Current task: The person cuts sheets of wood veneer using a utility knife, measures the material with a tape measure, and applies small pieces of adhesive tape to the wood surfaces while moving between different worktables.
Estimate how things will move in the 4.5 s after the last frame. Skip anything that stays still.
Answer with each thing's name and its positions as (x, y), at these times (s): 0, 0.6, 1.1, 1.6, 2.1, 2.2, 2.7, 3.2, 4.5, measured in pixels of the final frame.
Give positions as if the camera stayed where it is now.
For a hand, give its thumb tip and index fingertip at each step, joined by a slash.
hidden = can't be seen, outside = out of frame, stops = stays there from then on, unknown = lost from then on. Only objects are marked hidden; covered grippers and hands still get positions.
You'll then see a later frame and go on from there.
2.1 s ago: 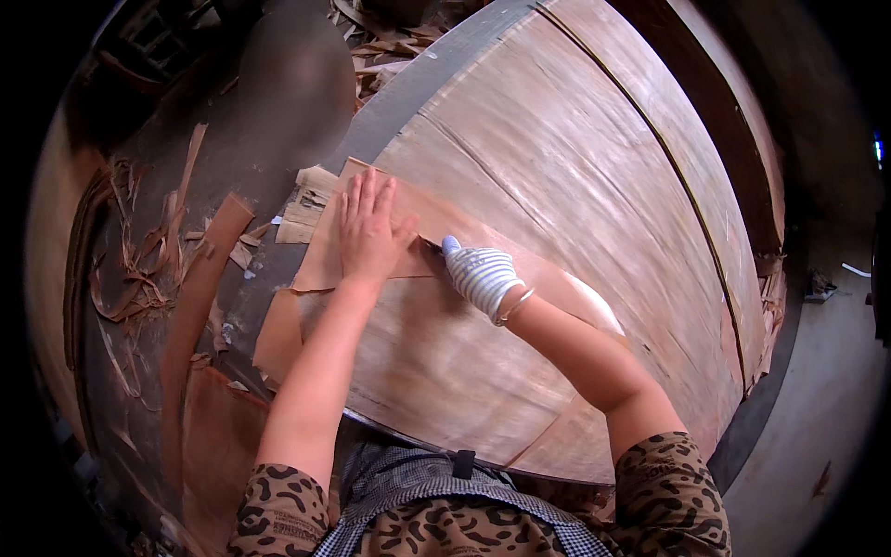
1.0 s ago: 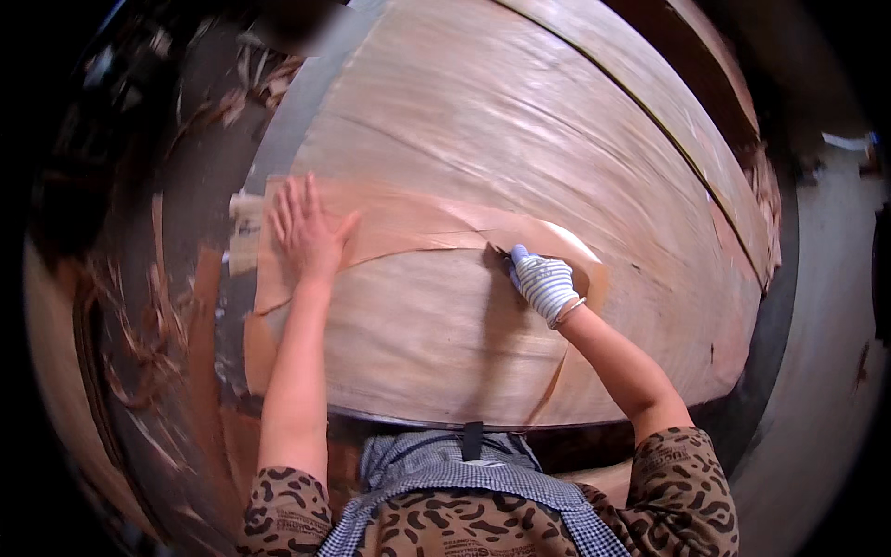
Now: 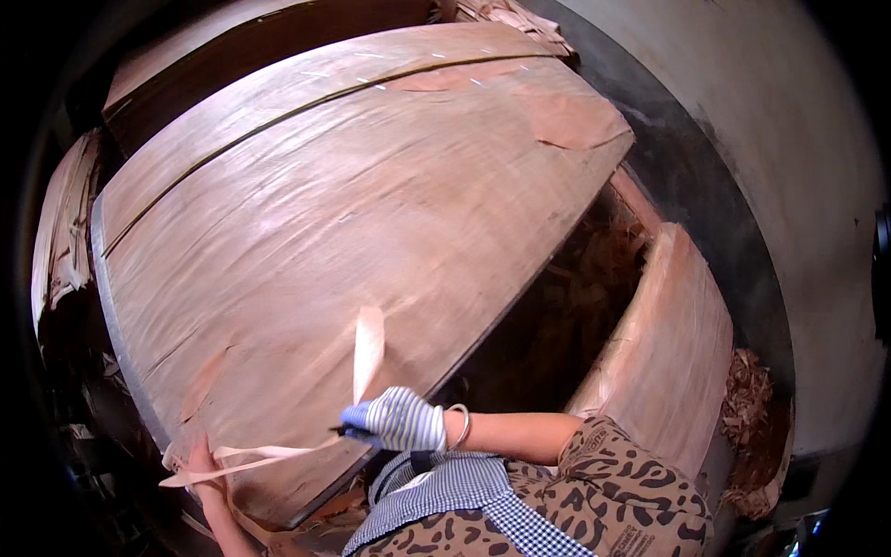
dark utility knife: (343, 429) (623, 333) (649, 276) hidden hidden hidden (616, 116) (610, 110) (610, 110)
long thin veneer offcut: (292, 451) (552, 327) (604, 248) (618, 208) (632, 175) (631, 166) (570, 267) (570, 267) hidden
left hand: (215, 453)/(208, 435) (496, 379)/(497, 375) (580, 279)/(577, 279) (618, 156)/(619, 147) (592, 137)/(591, 127) (591, 134)/(591, 123) (595, 126)/(593, 116) (592, 124)/(588, 116) (575, 93)/(572, 94)
right hand: (355, 432)/(360, 425) (610, 344)/(612, 338) (640, 287)/(640, 290) (646, 228)/(645, 225) (645, 182)/(643, 178) (644, 173)/(641, 170) (614, 124)/(613, 123) (630, 132)/(625, 130) (602, 91)/(599, 92)

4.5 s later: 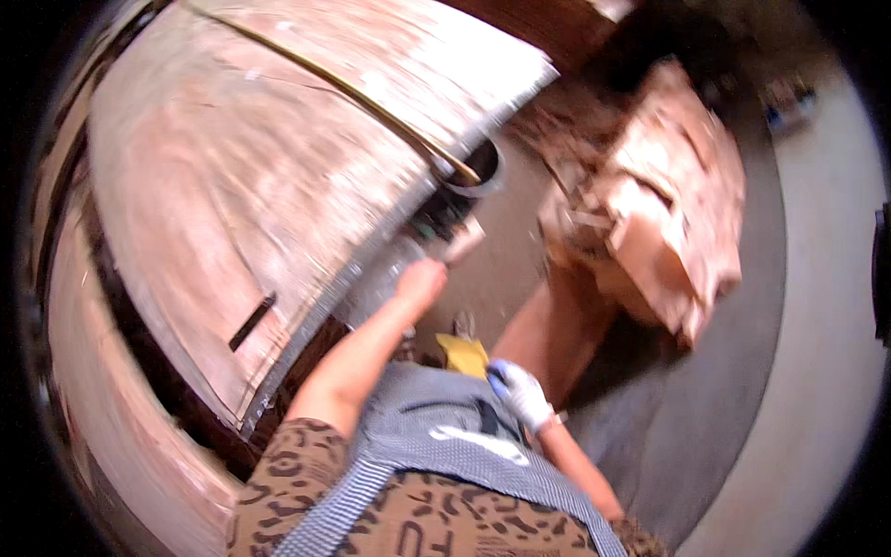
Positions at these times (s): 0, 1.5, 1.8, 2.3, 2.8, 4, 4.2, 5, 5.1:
long white tape strip: hidden (568, 243) (447, 258) (616, 217) (687, 201) (337, 312) (325, 329) (332, 297) (284, 323)
left hand: (441, 286)/(440, 282) (485, 298)/(482, 297) (505, 266)/(506, 253) (487, 214)/(467, 183) (478, 211)/(469, 196) (314, 345)/(291, 329) (322, 341)/(299, 328) (243, 336)/(221, 335) (251, 386)/(227, 392)
right hand: (493, 381)/(491, 372) (497, 301)/(495, 301) (510, 220)/(507, 238) (490, 177)/(490, 176) (743, 204)/(747, 203) (319, 299)/(323, 294) (325, 305)/(324, 304) (289, 261)/(285, 263) (280, 316)/(279, 315)

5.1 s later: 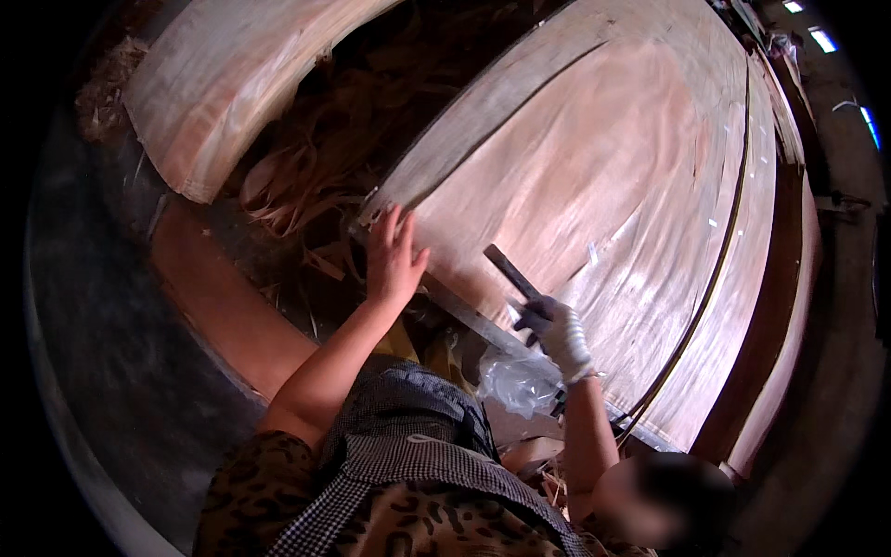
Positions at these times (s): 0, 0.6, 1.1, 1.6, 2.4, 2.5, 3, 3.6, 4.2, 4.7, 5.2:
long white tape strip: (518, 312) (437, 284) (424, 284) (476, 260) (368, 164) (356, 124) (511, 37) (588, 31) (617, 47) (627, 70) (651, 96)
left hand: (432, 250)/(423, 216) (406, 266)/(405, 228) (412, 268)/(415, 229) (489, 164)/(504, 142) (273, 133)/(282, 125) (285, 111)/(294, 105) (455, 1)/(468, 3) (638, 82)/(651, 92) (648, 43)/(659, 50) (659, 69)/(672, 79) (696, 111)/(705, 122)
right hand: (527, 310)/(524, 304) (434, 234)/(438, 241) (438, 249)/(440, 242) (509, 160)/(515, 168) (361, 110)/(362, 108) (352, 88)/(352, 85) (558, 37)/(551, 43) (638, 67)/(636, 68) (652, 63)/(647, 63) (666, 102)/(660, 101) (692, 132)/(685, 132)

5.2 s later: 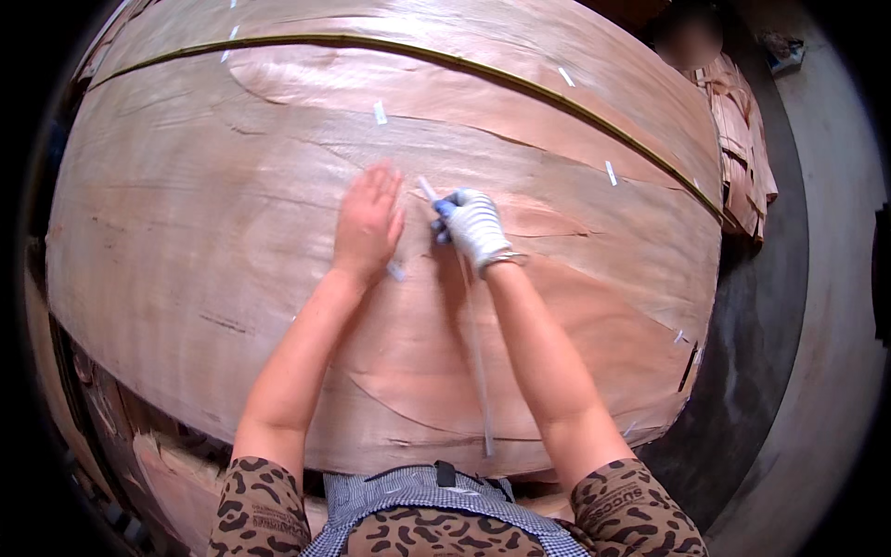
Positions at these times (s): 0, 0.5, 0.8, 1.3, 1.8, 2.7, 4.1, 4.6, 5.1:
dark utility knife: (688, 366) (688, 366) (688, 366) (688, 366) (688, 366) (688, 366) (688, 366) (688, 366) (675, 352)
long white tape strip: (475, 334) (531, 333) (535, 350) (530, 369) (558, 364) (486, 472) (610, 296) (735, 343) (670, 386)
left hand: (405, 223)/(406, 189) (522, 224)/(536, 194) (552, 256)/(565, 234) (476, 234)/(485, 206) (453, 252)/(466, 224) (432, 436)/(452, 419) (601, 324)/(617, 301) (621, 340)/(620, 310) unknown
right hand: (439, 208)/(440, 218) (555, 215)/(555, 235) (560, 248)/(567, 267) (514, 262)/(512, 273) (639, 330)/(637, 325) (492, 432)/(491, 434) (613, 304)/(607, 312) (725, 344)/(724, 341) (667, 353)/(680, 339)

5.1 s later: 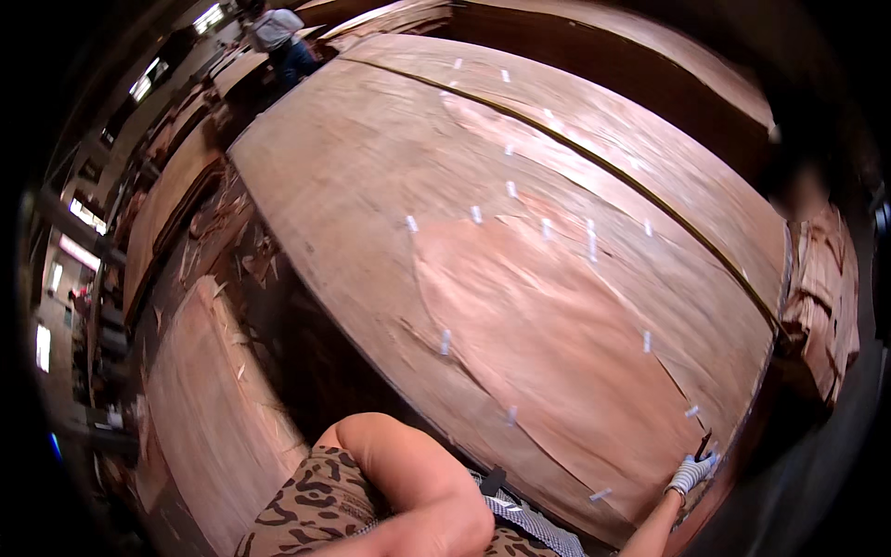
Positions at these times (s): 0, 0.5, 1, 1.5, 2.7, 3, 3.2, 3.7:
dark utility knife: (703, 446) (477, 343) (330, 229) hidden (294, 120) hidden hidden hidden
long white tape strip: (680, 429) (500, 354) (338, 268) hidden (291, 121) (289, 125) hidden hidden
left hand: outside (96, 471)/(73, 439) (84, 315)/(80, 315) (133, 212)/(130, 207) (274, 124)/(278, 117) (279, 133)/(286, 125) (279, 133)/(287, 126) (299, 127)/(309, 124)
right hand: (696, 455)/(715, 445) (487, 345)/(488, 334) (330, 240)/(333, 236) (264, 181)/(265, 176) (289, 123)/(290, 127) (288, 131)/(290, 134) (299, 127)/(300, 129) (289, 151)/(298, 156)

